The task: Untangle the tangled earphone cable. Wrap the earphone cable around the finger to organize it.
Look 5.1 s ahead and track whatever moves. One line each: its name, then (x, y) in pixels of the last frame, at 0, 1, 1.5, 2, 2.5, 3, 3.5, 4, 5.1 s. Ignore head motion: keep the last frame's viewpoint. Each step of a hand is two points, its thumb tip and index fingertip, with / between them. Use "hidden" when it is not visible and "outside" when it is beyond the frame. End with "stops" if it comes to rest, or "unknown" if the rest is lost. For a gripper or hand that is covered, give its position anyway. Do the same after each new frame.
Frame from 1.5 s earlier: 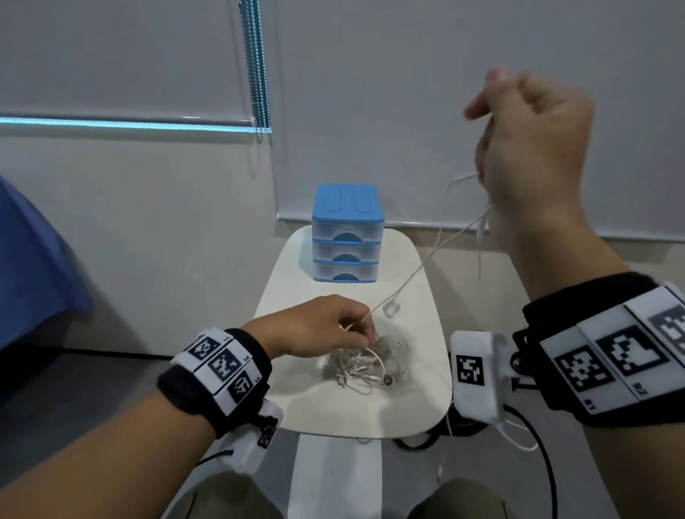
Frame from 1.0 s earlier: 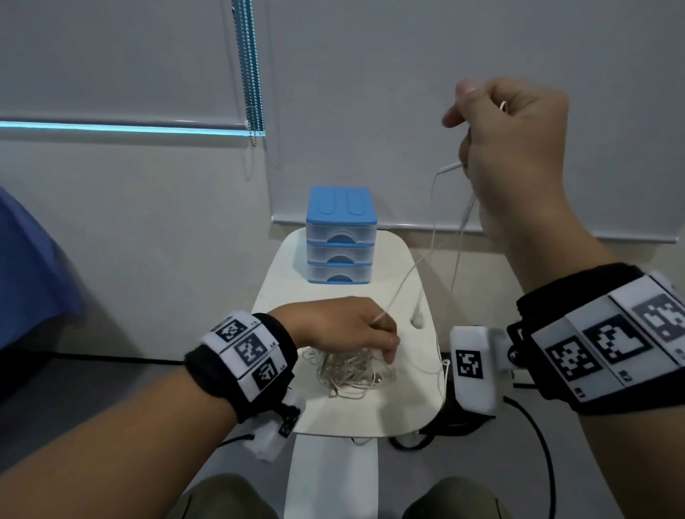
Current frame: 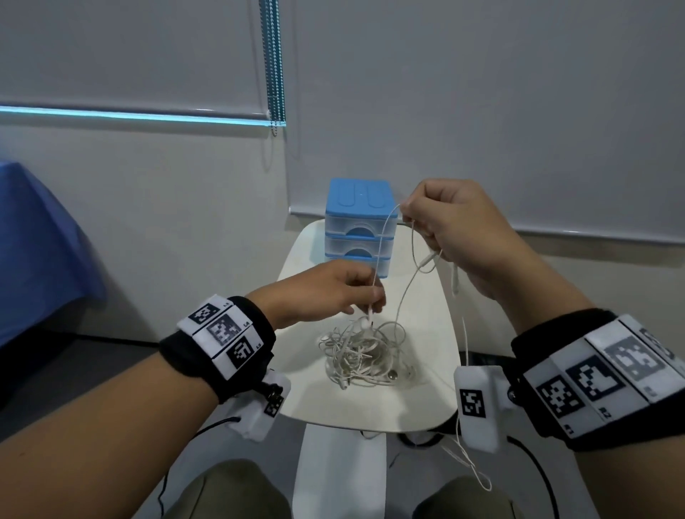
single white earphone cable: (423, 260) (416, 294) (439, 262) (418, 218) (425, 250) (414, 263) (356, 262) (397, 263) (369, 92)
left hand: (379, 289)/(377, 307) (365, 254)/(383, 276) (375, 257)/(387, 278) (363, 259)/(373, 280) (354, 231)/(370, 259) (342, 240)/(354, 266) (340, 257)/(350, 283) (360, 270)/(368, 235) (329, 193)/(346, 214)
right hand: (405, 207)/(410, 222) (399, 257)/(414, 280) (417, 219)/(434, 235) (413, 219)/(431, 229) (433, 258)/(445, 265) (402, 267)/(410, 273) (342, 298)/(349, 308) (373, 189)/(365, 199) (398, 129)/(385, 183)

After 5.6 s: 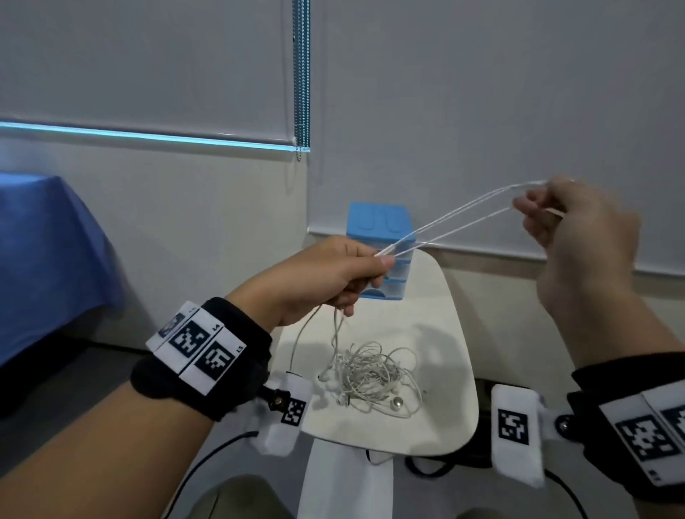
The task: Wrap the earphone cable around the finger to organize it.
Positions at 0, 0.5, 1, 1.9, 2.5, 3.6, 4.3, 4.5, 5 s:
single white earphone cable: (455, 216) (400, 211) (411, 197) (425, 209) (391, 243) (381, 305) (389, 317) stops
tangled bunch of white earphones: (370, 377) (370, 377) (370, 377) (370, 377) (370, 377) (370, 377) (381, 387) (380, 392) (371, 385)
left hand: (389, 260)/(373, 286) (351, 177)/(357, 206) (412, 152)/(412, 203) (408, 178)/(407, 204) (340, 239)/(341, 245) (345, 314)/(341, 304) (376, 361)/(360, 355) (363, 371)/(354, 358) (366, 357)/(378, 333)
right hand: (552, 182)/(549, 192) (477, 261)/(478, 278) (385, 246)/(375, 198) (409, 272)/(411, 206) (411, 266)/(417, 264) (408, 322)/(396, 300) (407, 376)/(403, 373) (405, 376)/(402, 380) (415, 377)/(411, 362)

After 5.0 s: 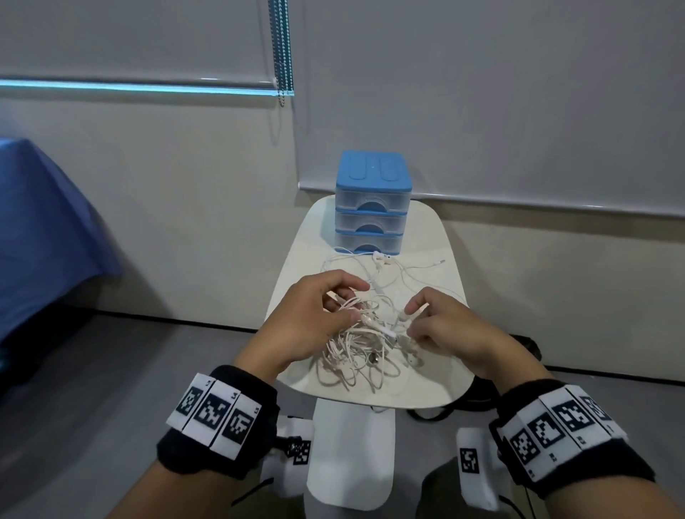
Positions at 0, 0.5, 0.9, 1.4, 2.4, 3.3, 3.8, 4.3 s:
tangled bunch of white earphones: (362, 342) (367, 344) (373, 342) (362, 332) (359, 318) (376, 339) stops
left hand: (359, 315)/(370, 290) (370, 319)/(376, 284) (352, 340)/(363, 291) (358, 309)/(362, 281) (357, 293)/(344, 269) (367, 312)/(370, 310) (349, 306)/(370, 313) (370, 323)/(376, 303)
right hand: (411, 333)/(407, 318) (381, 314)/(385, 321) (383, 304)/(391, 310) (404, 313)/(399, 306) (398, 273)/(398, 277) (406, 315)/(411, 325) (411, 314)/(411, 321) (394, 312)/(390, 315)

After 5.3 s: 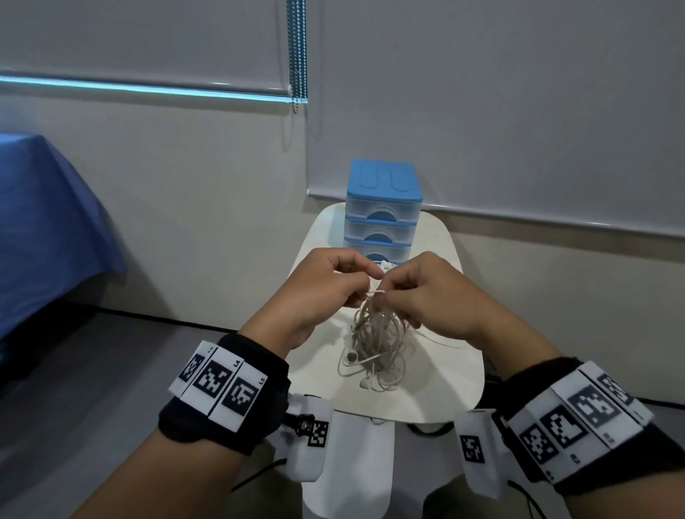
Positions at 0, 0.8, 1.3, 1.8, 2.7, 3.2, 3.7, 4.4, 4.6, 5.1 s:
tangled bunch of white earphones: (376, 337) (374, 336) (384, 336) (382, 344) (382, 342) (378, 315) (386, 322) (384, 305) (372, 312) (370, 320)
left hand: (362, 287)/(379, 282) (380, 255)/(371, 297) (376, 328)/(388, 294) (382, 315)/(379, 317) (377, 306)/(360, 316) (365, 288)/(360, 277) (366, 291)/(376, 299) (383, 267)/(375, 283) (381, 271)/(369, 284) (379, 282)/(376, 286)
right hand: (379, 302)/(387, 315) (424, 292)/(410, 300) (426, 289)/(411, 292) (414, 272)/(412, 276) (379, 312)/(388, 321) (393, 286)/(395, 290) (407, 268)/(413, 280) (385, 231)/(396, 242) (378, 280)/(390, 283) (410, 194)/(415, 202)

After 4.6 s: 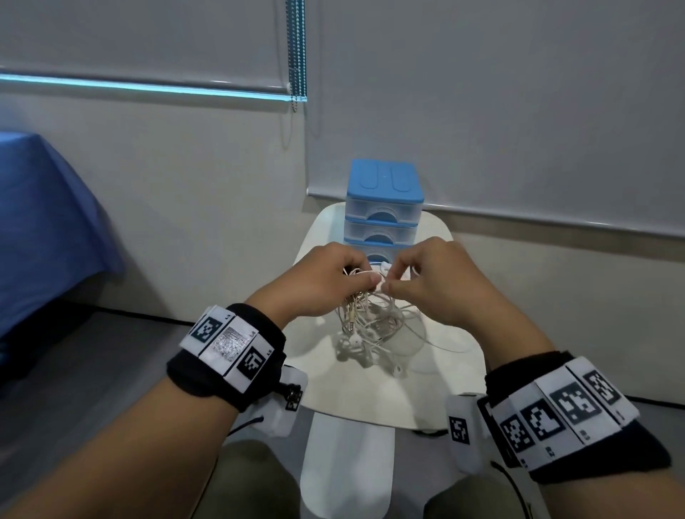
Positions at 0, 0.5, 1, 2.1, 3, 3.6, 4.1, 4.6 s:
tangled bunch of white earphones: (372, 317) (371, 326) (358, 331) (354, 358) (371, 355) (392, 354) (386, 359) (377, 362)
left hand: (381, 275)/(369, 288) (379, 286)/(377, 290) (353, 295)/(355, 287) (348, 327)/(361, 344) (386, 309)/(384, 313) (386, 325)/(387, 330) (369, 315)/(367, 324) (374, 325)/(369, 330)
right hand: (378, 284)/(391, 287) (411, 197)/(417, 206) (424, 239)/(420, 242) (357, 374)/(380, 388) (393, 363)/(388, 354) (411, 317)/(413, 315) (417, 281)/(412, 290) (562, 210)/(594, 223)

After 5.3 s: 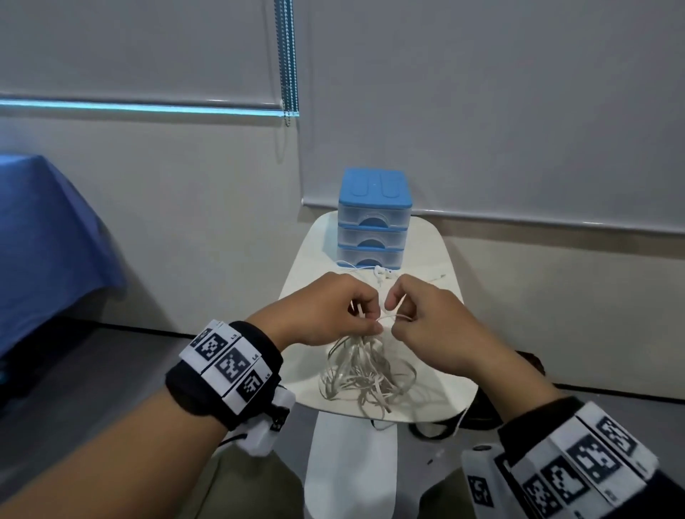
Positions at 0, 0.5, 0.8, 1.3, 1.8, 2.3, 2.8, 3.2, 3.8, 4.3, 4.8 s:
tangled bunch of white earphones: (364, 367) (359, 366) (351, 364) (365, 366) (368, 366) (378, 357) (383, 349) (370, 346) (377, 354) (373, 355) (369, 353)
left hand: (382, 329)/(369, 328) (359, 315)/(362, 290) (325, 321)/(347, 316) (360, 343)/(369, 343) (373, 335)/(376, 321) (382, 330)/(381, 324) (382, 311)/(384, 312) (372, 287)/(369, 302) (381, 295)/(386, 304) (387, 290)/(387, 300) (381, 301)/(377, 312)
right hand: (395, 325)/(387, 311) (380, 370)/(381, 377) (376, 373)/(376, 372) (380, 353)/(380, 361) (380, 349)/(378, 354) (388, 353)/(379, 338) (401, 290)/(392, 279) (376, 270)/(379, 284) (380, 269)/(384, 289) (383, 262)/(412, 255) (405, 226)/(411, 241)

